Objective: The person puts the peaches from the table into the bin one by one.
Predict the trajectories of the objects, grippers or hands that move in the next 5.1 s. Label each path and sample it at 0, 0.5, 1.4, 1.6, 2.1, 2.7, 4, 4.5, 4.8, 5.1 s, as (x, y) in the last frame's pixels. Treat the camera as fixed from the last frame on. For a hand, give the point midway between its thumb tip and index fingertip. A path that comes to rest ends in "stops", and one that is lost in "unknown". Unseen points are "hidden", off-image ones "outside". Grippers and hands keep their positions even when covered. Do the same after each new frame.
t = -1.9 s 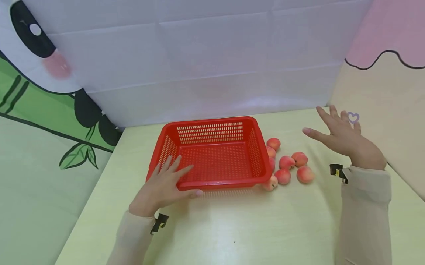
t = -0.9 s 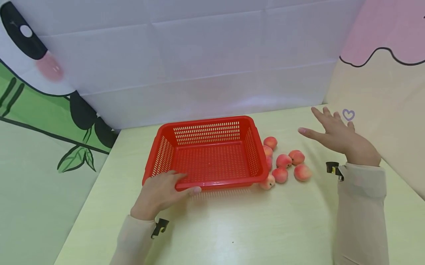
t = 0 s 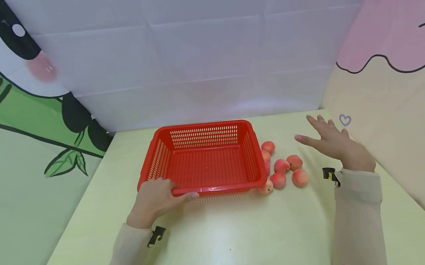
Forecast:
small pink-orange peach: (300, 178) (300, 178) (300, 178) (300, 178) (300, 178) (300, 179) (298, 179) (299, 180) (300, 177) (304, 169)
right hand: (296, 127) (294, 128) (289, 122) (288, 133) (286, 161) (285, 177) (286, 183) (288, 184) (290, 182) (294, 172)

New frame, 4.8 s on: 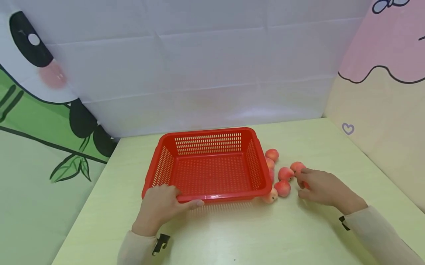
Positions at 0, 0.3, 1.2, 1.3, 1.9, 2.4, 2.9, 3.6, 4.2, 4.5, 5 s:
small pink-orange peach: (305, 184) (309, 176) (302, 175) (300, 174) (285, 173) (271, 172) (265, 170) (253, 163) hidden hidden hidden
right hand: (295, 190) (300, 178) (292, 176) (290, 176) (275, 173) (264, 171) (255, 170) (245, 163) (231, 157) (227, 154) (220, 151)

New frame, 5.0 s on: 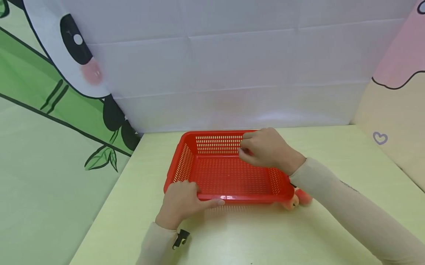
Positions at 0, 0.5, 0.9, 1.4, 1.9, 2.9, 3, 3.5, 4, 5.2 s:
small pink-orange peach: hidden (237, 149) (230, 147) (222, 146) (215, 150) (209, 153) (209, 153) (205, 155) (201, 156) (200, 156)
right hand: (242, 152) (231, 150) (224, 149) (216, 149) (206, 152) (199, 157) (199, 157) (196, 159) (192, 159) (190, 159)

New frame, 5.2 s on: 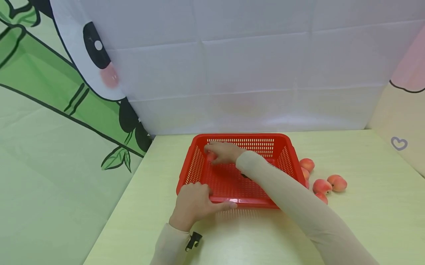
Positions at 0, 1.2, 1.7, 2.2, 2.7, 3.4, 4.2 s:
right hand: (202, 160) (202, 161) (203, 162) (202, 163) (202, 162) (214, 148) (278, 135)

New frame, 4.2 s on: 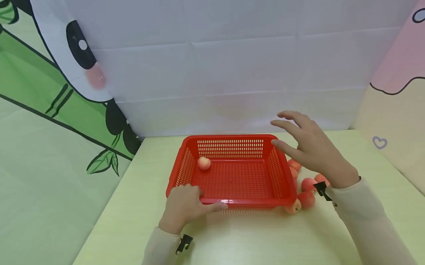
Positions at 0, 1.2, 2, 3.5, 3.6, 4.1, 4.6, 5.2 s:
right hand: (266, 135) (316, 153) (309, 177) (306, 186) stops

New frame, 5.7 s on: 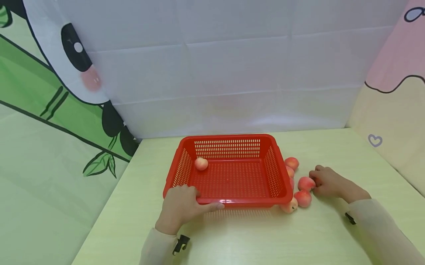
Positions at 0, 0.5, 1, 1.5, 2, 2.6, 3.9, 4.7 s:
small pink-orange peach: (319, 183) (322, 185) (326, 189) (328, 189) (326, 184) (317, 186) hidden (238, 165)
right hand: (306, 186) (310, 190) (315, 193) (318, 194) (314, 188) (307, 190) (268, 189) (233, 166)

